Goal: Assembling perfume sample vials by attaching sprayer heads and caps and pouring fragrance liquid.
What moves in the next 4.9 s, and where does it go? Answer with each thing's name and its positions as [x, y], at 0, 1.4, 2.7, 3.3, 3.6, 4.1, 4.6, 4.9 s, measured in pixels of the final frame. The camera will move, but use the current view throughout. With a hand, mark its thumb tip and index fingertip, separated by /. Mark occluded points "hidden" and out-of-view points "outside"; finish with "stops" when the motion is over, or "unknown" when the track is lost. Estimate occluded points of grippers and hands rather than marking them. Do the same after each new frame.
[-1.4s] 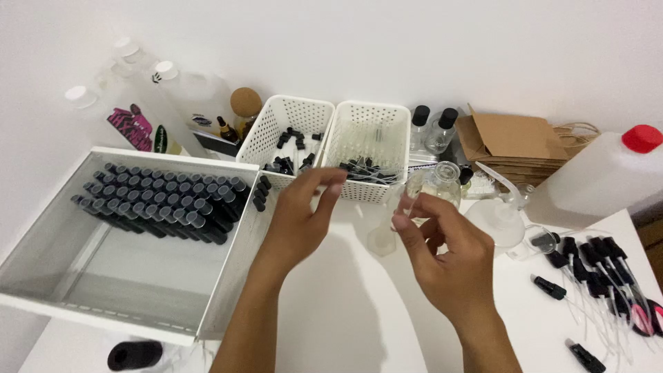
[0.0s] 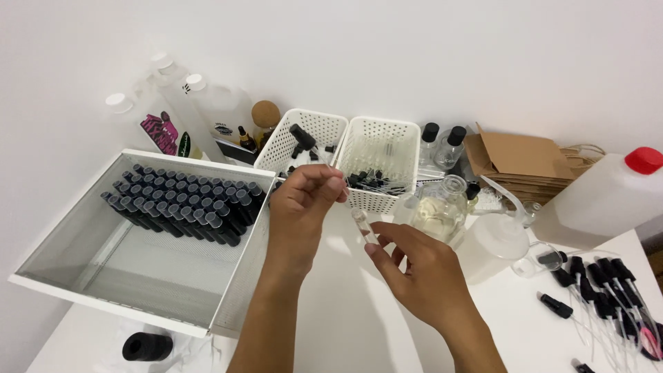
small clear glass vial: [365, 228] [365, 225] [366, 219] [369, 222] [372, 219] [367, 215] stops
black sprayer head with dip tube: [302, 137] [333, 155] [357, 185] [359, 199] [357, 190] [357, 184] stops
left hand: [340, 180]/[339, 176] [358, 202]/[360, 200] [372, 213]/[368, 201] [355, 197]/[360, 193] [362, 200]/[359, 188] [362, 194]/[349, 188] [359, 192]/[351, 194] [360, 195]/[354, 189]
right hand: [371, 249]/[371, 231] [367, 246]/[367, 230] [368, 243]/[367, 224] [372, 238]/[370, 228] [379, 231]/[369, 218] [374, 228]/[371, 222] stops

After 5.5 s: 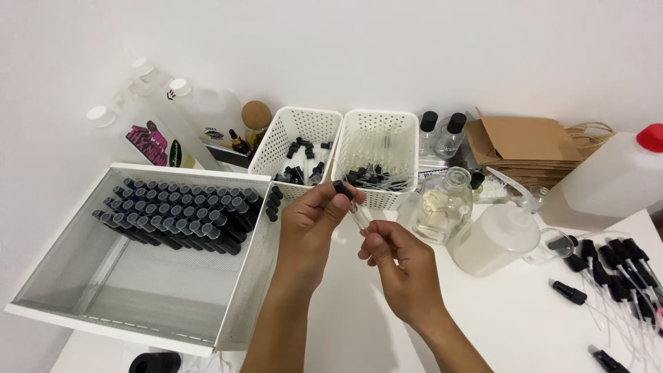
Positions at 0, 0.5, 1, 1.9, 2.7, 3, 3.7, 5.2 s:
small clear glass vial: [359, 218] [361, 218] [379, 204] [375, 203] [378, 212] [367, 221] hidden [298, 213]
black sprayer head with dip tube: [343, 191] [344, 192] [370, 173] [362, 173] [366, 180] [354, 191] hidden [295, 197]
small black cap: hidden hidden hidden hidden [307, 120] [319, 153] hidden [294, 194]
left hand: [346, 194]/[356, 195] [345, 194]/[357, 199] [294, 106]/[298, 108] [301, 158]/[308, 150] [290, 117]/[312, 107] [317, 158]/[327, 144] [372, 272]/[378, 262] [331, 266]/[335, 254]
right hand: [373, 236]/[364, 238] [384, 226]/[364, 250] [391, 229]/[382, 230] [390, 231]/[381, 229] [392, 234]/[372, 218] [384, 239]/[367, 226] [381, 251]/[375, 276] [301, 221]/[303, 209]

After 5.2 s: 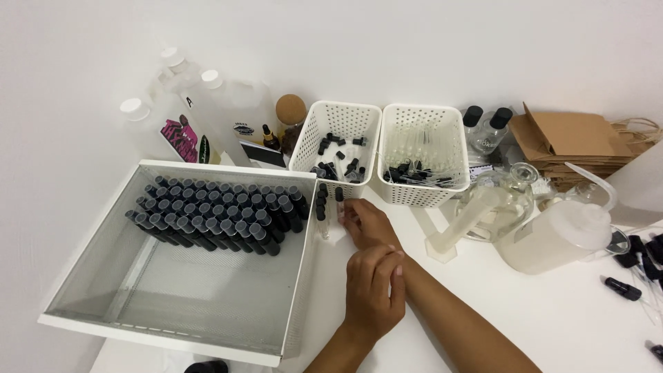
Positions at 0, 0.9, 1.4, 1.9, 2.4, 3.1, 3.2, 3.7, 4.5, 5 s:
plastic squeeze wash bottle with bent spout: [554, 236] [554, 236] [554, 236] [554, 236] [554, 236] [570, 252] [575, 255] [577, 262] [609, 227] [624, 206]
left hand: [396, 267]/[401, 255] [394, 264]/[399, 250] [392, 264]/[397, 250] [390, 262]/[393, 247] [399, 269]/[407, 256] [530, 325]/[544, 317] [552, 314]/[564, 301] [493, 282]/[489, 281] [443, 262]/[434, 242] [438, 261]/[434, 241]
right hand: [342, 220]/[342, 207] [340, 218]/[337, 206] [339, 222]/[338, 206] [399, 297]/[393, 291] [590, 256]/[625, 242] [563, 227]/[602, 236] [563, 227]/[610, 241] [566, 239]/[590, 225] [599, 196]/[612, 180] [605, 220]/[641, 223]

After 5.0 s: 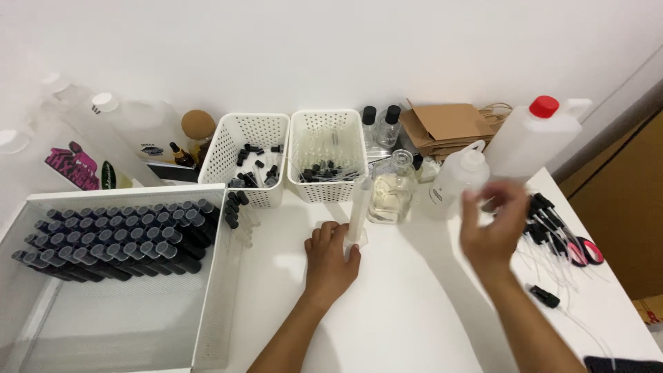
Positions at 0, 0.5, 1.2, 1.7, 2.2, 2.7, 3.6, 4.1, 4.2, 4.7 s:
clear glass fragrance bottle: [393, 189] [394, 188] [416, 217] [416, 210] [418, 208] [422, 203] stops
right hand: [467, 187]/[489, 186] [373, 210]/[418, 161] [400, 253]/[425, 188] [410, 244]/[406, 177] [415, 241]/[402, 178] [421, 238]/[402, 175] [424, 237]/[396, 170] [426, 237]/[394, 169] stops

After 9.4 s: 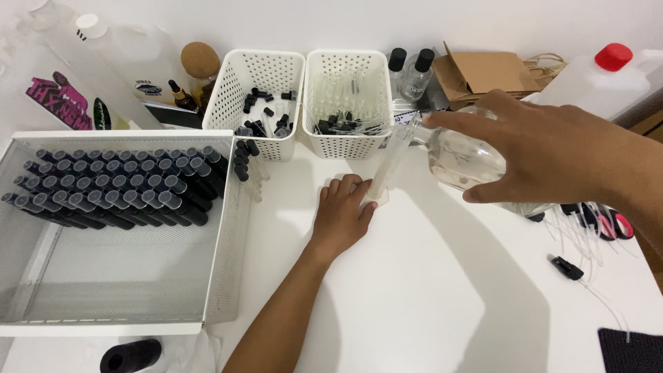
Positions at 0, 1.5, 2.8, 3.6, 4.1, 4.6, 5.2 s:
plastic squeeze wash bottle with bent spout: hidden hidden [499, 136] [499, 136] [496, 143] [494, 150] [482, 178]
clear glass fragrance bottle: [466, 156] [466, 157] [434, 168] [423, 151] stops
right hand: [471, 197]/[429, 121] [471, 199]/[428, 119] [403, 197]/[448, 142] [453, 174]/[528, 145] [485, 161]/[541, 106] [476, 171]/[524, 127] [462, 207]/[492, 148]

